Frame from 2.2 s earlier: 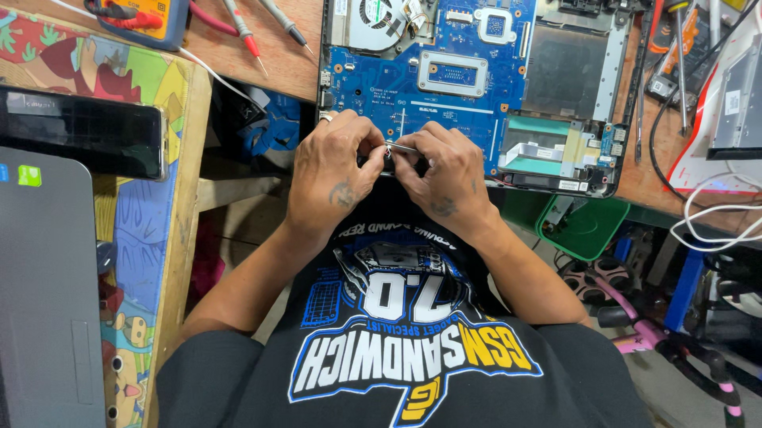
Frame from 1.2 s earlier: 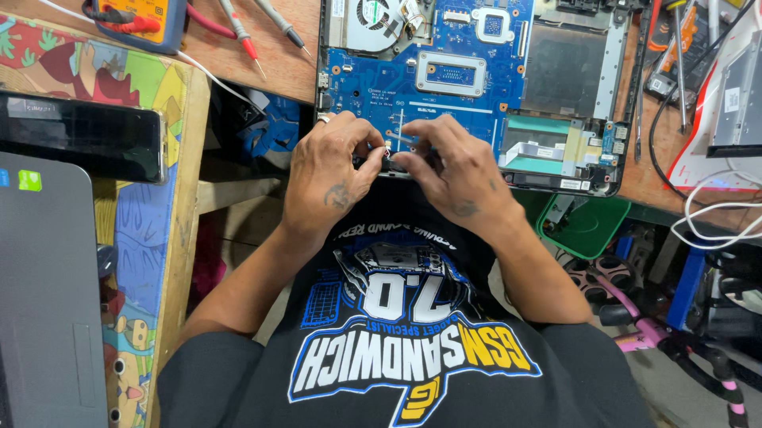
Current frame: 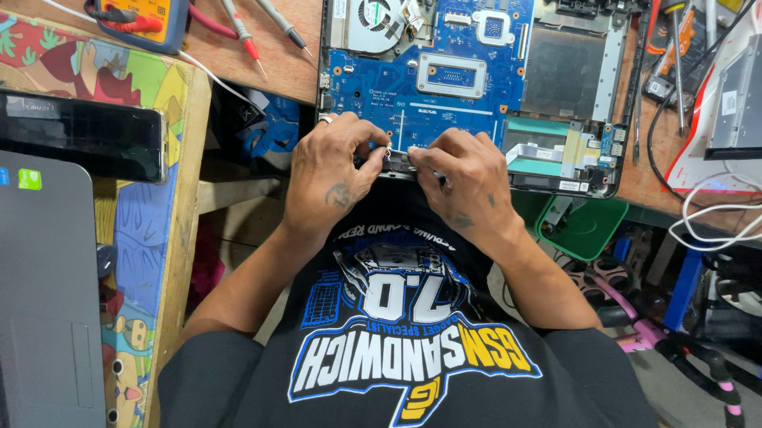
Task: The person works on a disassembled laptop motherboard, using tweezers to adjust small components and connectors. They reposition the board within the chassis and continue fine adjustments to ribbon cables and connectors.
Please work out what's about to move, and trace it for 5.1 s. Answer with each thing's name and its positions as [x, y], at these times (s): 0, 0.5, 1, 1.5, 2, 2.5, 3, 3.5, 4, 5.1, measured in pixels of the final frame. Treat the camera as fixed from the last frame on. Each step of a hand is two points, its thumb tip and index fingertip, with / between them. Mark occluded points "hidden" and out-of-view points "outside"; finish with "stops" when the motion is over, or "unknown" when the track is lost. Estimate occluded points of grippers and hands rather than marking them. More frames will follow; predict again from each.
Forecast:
metal tweezers: [410, 153] [409, 156] [410, 154] [411, 159] [406, 157] [407, 157] [419, 156] [408, 143] [406, 135] [401, 143]
right hand: [417, 164]/[413, 157] [418, 164]/[413, 160] [418, 162]/[416, 158] [413, 158]/[422, 163] [412, 163]/[413, 160] [412, 162]/[413, 159] [416, 159]/[415, 150] [394, 149]/[402, 141] [393, 146]/[401, 139] [392, 150]/[401, 147]

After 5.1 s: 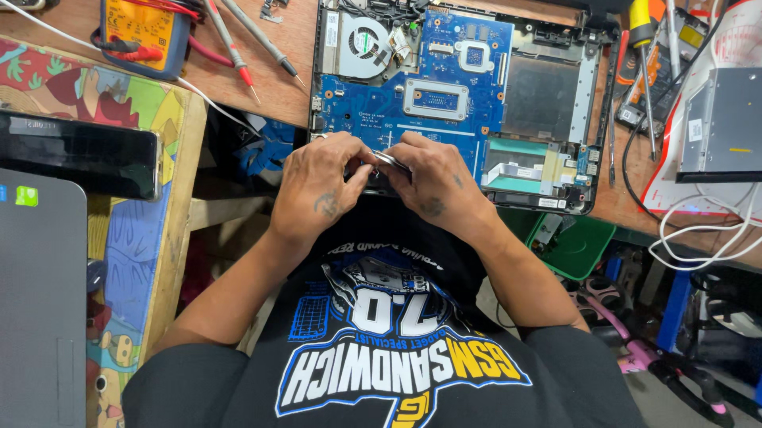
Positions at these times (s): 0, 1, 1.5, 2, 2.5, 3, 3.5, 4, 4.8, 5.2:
metal tweezers: [392, 162] [401, 156] [401, 159] [400, 166] [401, 171] [402, 170] [402, 177] [398, 175] [402, 169] [408, 153]

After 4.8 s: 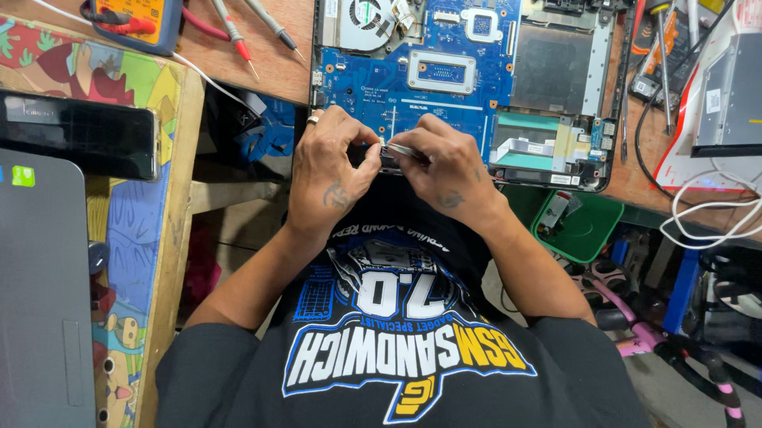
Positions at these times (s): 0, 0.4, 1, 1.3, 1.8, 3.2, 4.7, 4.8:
metal tweezers: [405, 150] [411, 133] [412, 135] [409, 140] [405, 160] [402, 146] stops
right hand: [396, 155]/[393, 144] [391, 144]/[398, 138] [391, 144]/[399, 137] [388, 144]/[392, 137] [399, 162]/[386, 141] [424, 159]/[401, 142] stops

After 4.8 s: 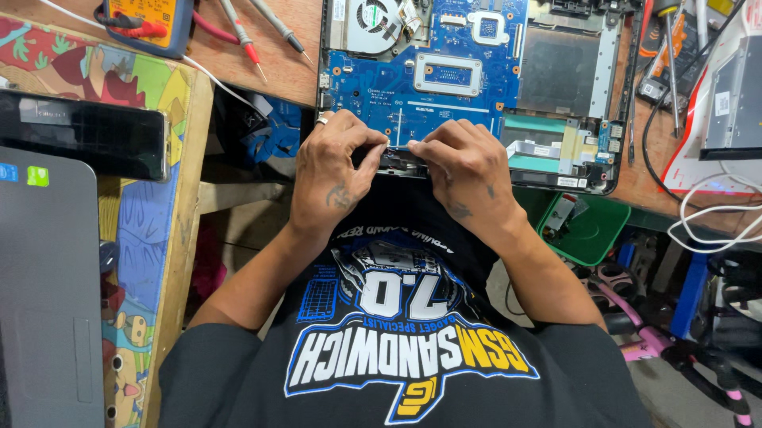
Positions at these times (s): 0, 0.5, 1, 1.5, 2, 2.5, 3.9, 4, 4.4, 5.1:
metal tweezers: [407, 147] [408, 147] [407, 147] [407, 148] [405, 146] [406, 142] [388, 151] [388, 151] [482, 81] [476, 65]
left hand: [382, 147]/[381, 141] [382, 146]/[382, 140] [383, 147]/[383, 141] [381, 147]/[381, 141] [383, 143]/[379, 141] [382, 146]/[380, 141] [378, 149]/[377, 140] [378, 148]/[378, 139] [377, 134]/[381, 129] [411, 14]/[410, 11]
right hand: [428, 158]/[410, 148] [429, 159]/[411, 148] [430, 159]/[410, 148] [425, 159]/[411, 150] [421, 158]/[411, 148] [409, 150]/[411, 139] [399, 154]/[395, 141] [402, 152]/[398, 140] [468, 97]/[479, 71] [475, 82]/[479, 55]

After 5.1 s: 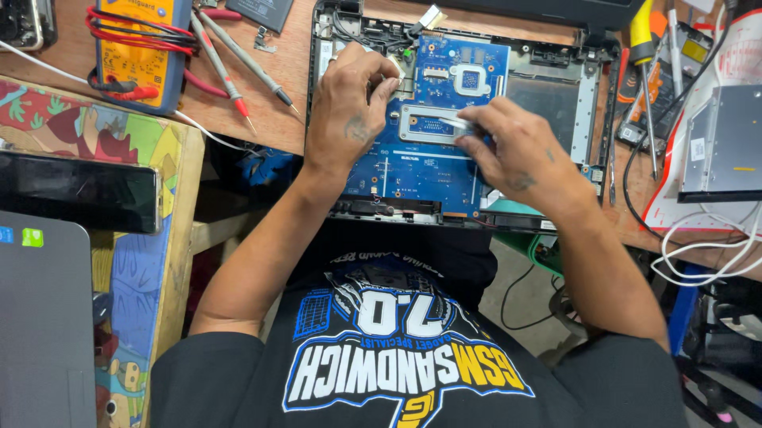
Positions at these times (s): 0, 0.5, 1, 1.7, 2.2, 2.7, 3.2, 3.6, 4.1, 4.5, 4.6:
metal tweezers: [460, 124] [433, 67] [424, 68] [415, 78] [415, 95] [419, 92] [420, 93] [422, 92] [421, 92] [428, 73] [434, 59]
left hand: [398, 79]/[397, 76] [404, 82]/[399, 77] [399, 72]/[402, 65] [393, 75]/[398, 66] [390, 76]/[395, 69] [390, 80]/[394, 68] [391, 80]/[397, 70] [392, 79]/[397, 68] [392, 80]/[398, 71] [375, 66]/[384, 54] [367, 62]/[376, 48]
right hand: [459, 139]/[462, 114] [415, 88]/[429, 67] [415, 89]/[421, 61] [410, 92]/[411, 68] [428, 97]/[403, 66] [424, 99]/[409, 69] [430, 99]/[408, 74] [423, 105]/[406, 77] [415, 106]/[406, 80] [416, 83]/[413, 65] [418, 68]/[416, 57]

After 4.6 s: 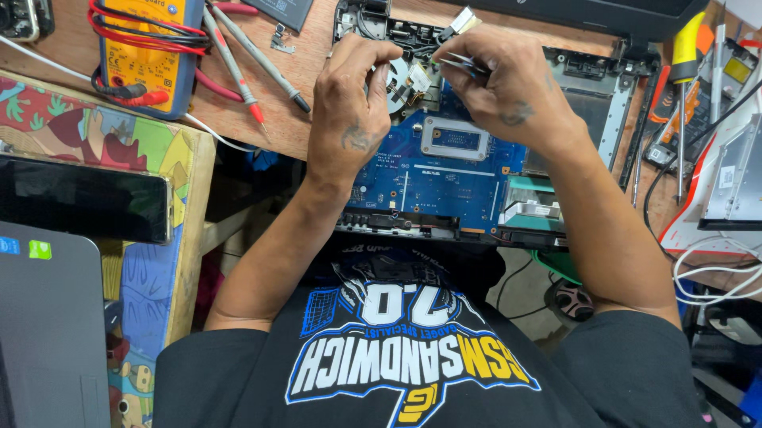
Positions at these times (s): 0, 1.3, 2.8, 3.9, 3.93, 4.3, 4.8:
metal tweezers: [462, 64] [491, 54] [456, 134] [513, 87] [512, 87] [527, 66] [557, 61]
small wireless card with white label: [418, 78] [430, 82] [423, 89] [431, 87] stops
left hand: [387, 65]/[398, 51] [427, 67]/[426, 65] [421, 100]/[423, 68] [433, 99]/[435, 71] [433, 99]/[436, 71] [426, 99]/[436, 64] [423, 97]/[435, 67]
right hand: [443, 72]/[441, 61] [469, 65]/[478, 56] [454, 156]/[428, 115] [493, 102]/[484, 66] [493, 102]/[485, 65] [514, 80]/[517, 49] [533, 84]/[557, 78]

